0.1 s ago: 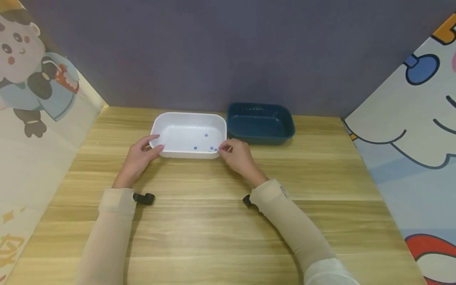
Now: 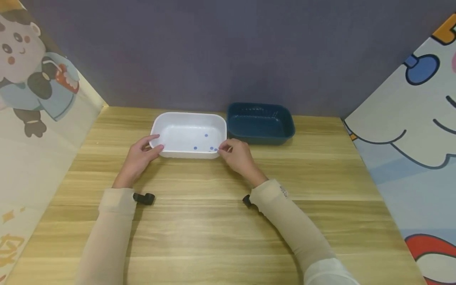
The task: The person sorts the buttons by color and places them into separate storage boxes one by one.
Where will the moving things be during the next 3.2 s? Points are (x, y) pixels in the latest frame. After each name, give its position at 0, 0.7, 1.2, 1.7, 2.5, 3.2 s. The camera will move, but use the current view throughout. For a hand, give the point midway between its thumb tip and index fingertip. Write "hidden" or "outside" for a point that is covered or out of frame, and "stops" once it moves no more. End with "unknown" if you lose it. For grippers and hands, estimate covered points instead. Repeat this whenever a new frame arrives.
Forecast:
white plastic storage box: (189, 135) (190, 133) (190, 129) (191, 125) (191, 123) (192, 122)
left hand: (160, 141) (161, 139) (162, 135) (163, 130) (164, 127) (166, 125)
right hand: (220, 151) (221, 148) (221, 144) (221, 140) (221, 137) (226, 137)

